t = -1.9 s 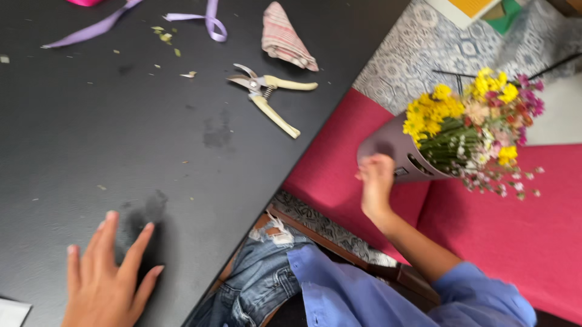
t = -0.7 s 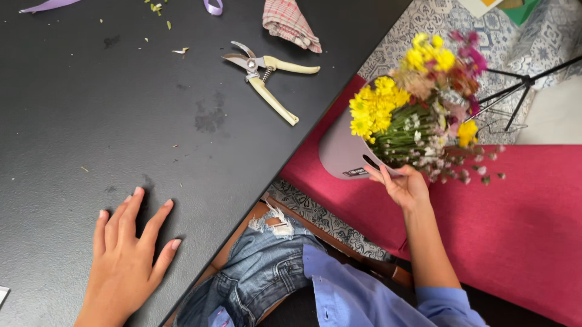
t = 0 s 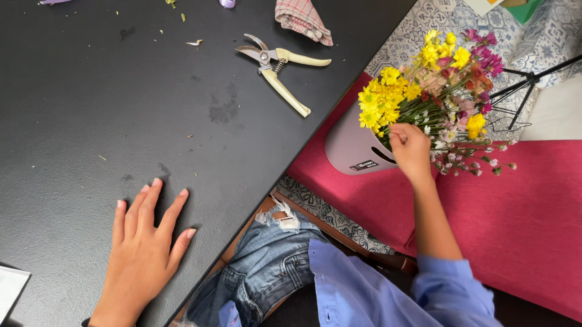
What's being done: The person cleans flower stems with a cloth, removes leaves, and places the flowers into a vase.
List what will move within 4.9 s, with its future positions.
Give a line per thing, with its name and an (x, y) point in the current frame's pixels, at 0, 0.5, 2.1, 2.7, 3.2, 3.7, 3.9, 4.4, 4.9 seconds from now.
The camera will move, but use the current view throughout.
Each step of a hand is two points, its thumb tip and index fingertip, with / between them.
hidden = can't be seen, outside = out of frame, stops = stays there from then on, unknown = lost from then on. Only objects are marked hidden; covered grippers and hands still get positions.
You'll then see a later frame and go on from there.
yellow flower stem with level blooms: hidden hidden hidden hidden hidden hidden hidden (391, 91) (403, 92)
left hand: (192, 233)/(183, 194) (191, 233)/(183, 194) (72, 236)/(62, 209) (38, 234)/outside unknown
right hand: (396, 136)/(390, 128) (416, 116)/(435, 135) (194, 156)/(180, 142) (184, 151)/(170, 134) (409, 108)/(403, 108) (405, 104)/(399, 111) (438, 100)/(429, 117) (395, 129)/(391, 115) (382, 114)/(379, 113)

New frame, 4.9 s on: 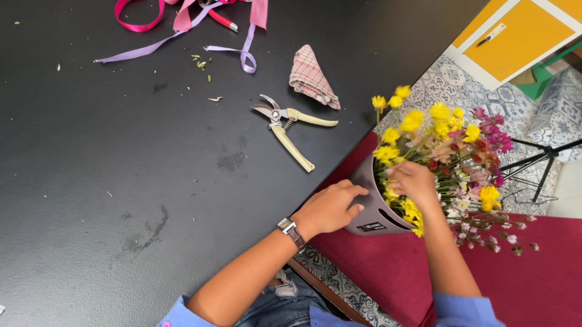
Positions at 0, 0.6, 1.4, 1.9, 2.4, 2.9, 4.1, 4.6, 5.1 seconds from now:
pink checked cloth: (311, 79) (311, 79) (311, 79) (311, 79) (311, 79) outside (5, 211) (25, 212) (76, 244)
yellow flower stem with level blooms: (414, 154) (486, 180) (547, 174) (516, 130) (40, 138) outside outside outside outside
left hand: (360, 206)/(364, 192) (384, 183)/(389, 154) (377, 177)/(381, 168) (439, 188)/(446, 129) (43, 131)/outside outside outside outside outside
right hand: (393, 174)/(390, 173) (456, 173)/(460, 174) outside/(575, 180) (567, 91)/(539, 107) (241, 54)/(245, 27) outside outside outside (22, 222)/(51, 220)

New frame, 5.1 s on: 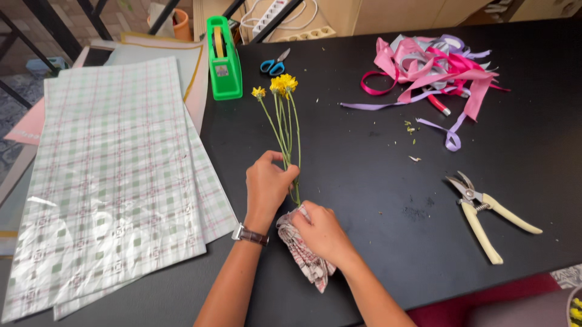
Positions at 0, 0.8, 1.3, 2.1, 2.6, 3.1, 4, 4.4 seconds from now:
pink checked cloth: (302, 250) (314, 276) (323, 300) (440, 242) (448, 255) stops
yellow flower stem with level blooms: (289, 159) (297, 180) (289, 189) (289, 199) stops
left hand: (289, 169)/(287, 163) (298, 196)/(296, 188) (289, 202)/(289, 192) (286, 197)/(274, 191) (284, 195)/(281, 194) (291, 200)/(289, 200) (299, 206)/(296, 206) (307, 208)/(304, 211)
right hand: (295, 217)/(304, 225) (309, 259)/(333, 275) (314, 286)/(331, 301) (433, 258)/(451, 239) outside outside outside outside

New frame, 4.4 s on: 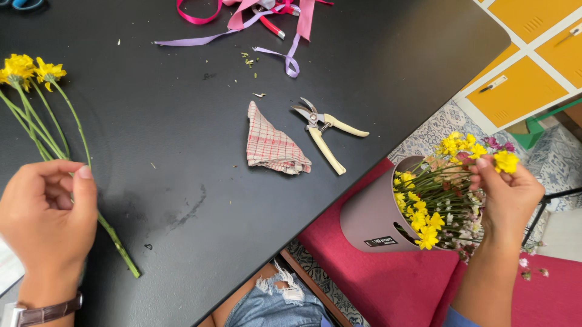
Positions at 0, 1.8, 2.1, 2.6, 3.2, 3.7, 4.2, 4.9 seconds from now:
pink checked cloth: (273, 144) (273, 144) (273, 144) (273, 144) (174, 194) (171, 192) (182, 188) (193, 195)
yellow flower stem with one taller bloom: (464, 173) (335, 94) (172, 123) (134, 135) (126, 136) (123, 127) (108, 106) (111, 130)
left hand: (79, 168)/(77, 172) (263, 161)/(275, 135) (164, 142)/(181, 124) (131, 130)/(103, 113) (127, 133)/(102, 117) (131, 139)/(95, 107) (136, 126)/(86, 100) (133, 144)/(115, 135)
right hand: (479, 160)/(484, 157) outside outside (206, 107)/(215, 90) (167, 211)/(187, 196) (172, 205)/(180, 186) (177, 202)/(187, 183) (179, 185)/(183, 186)

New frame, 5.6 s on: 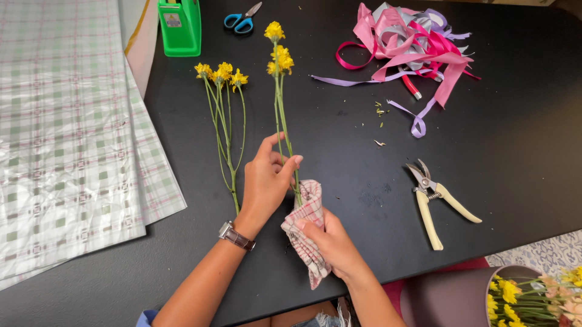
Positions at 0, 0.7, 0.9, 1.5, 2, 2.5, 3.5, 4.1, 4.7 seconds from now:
pink checked cloth: (306, 232) (314, 243) (322, 247) (390, 205) (403, 171) (398, 156) (399, 174) stops
yellow flower stem with one taller bloom: (286, 141) (283, 138) (281, 137) (279, 149) (283, 147) (280, 152) (291, 149) stops
left hand: (298, 160)/(288, 139) (295, 154)/(288, 134) (295, 155)/(286, 132) (289, 163)/(274, 140) (291, 155)/(273, 136) (280, 162)/(266, 139) (284, 165)/(291, 152) (280, 165)/(287, 155) (280, 167)/(288, 158)
right hand: (301, 220)/(296, 214) (306, 227)/(305, 229) (314, 236)/(309, 236) (385, 206)/(393, 206) (403, 177)/(413, 174) (399, 163)/(411, 151) (574, 296)/(562, 292) (531, 285)/(530, 290) outside

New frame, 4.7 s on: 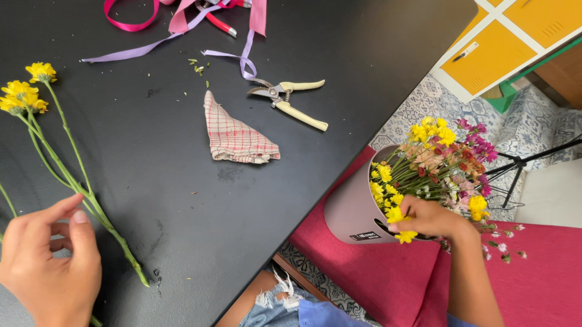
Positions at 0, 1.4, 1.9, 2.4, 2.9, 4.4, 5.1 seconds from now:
bunch of yellow flowers: (397, 213) (396, 167) (430, 157) (446, 162) (436, 155) (443, 157) (457, 163)
left hand: (72, 213)/(75, 197) (75, 213)/(83, 198) (77, 213)/(85, 198) (78, 214)/(85, 199) (82, 214)/(89, 199) (84, 212)/(91, 198) (112, 206)/(117, 188)
right hand: (393, 226)/(404, 210) (386, 177)/(401, 176) (423, 169)/(420, 173) (447, 174)/(457, 174) (420, 172)/(433, 164) (416, 175)/(438, 179) (446, 174)/(459, 185)

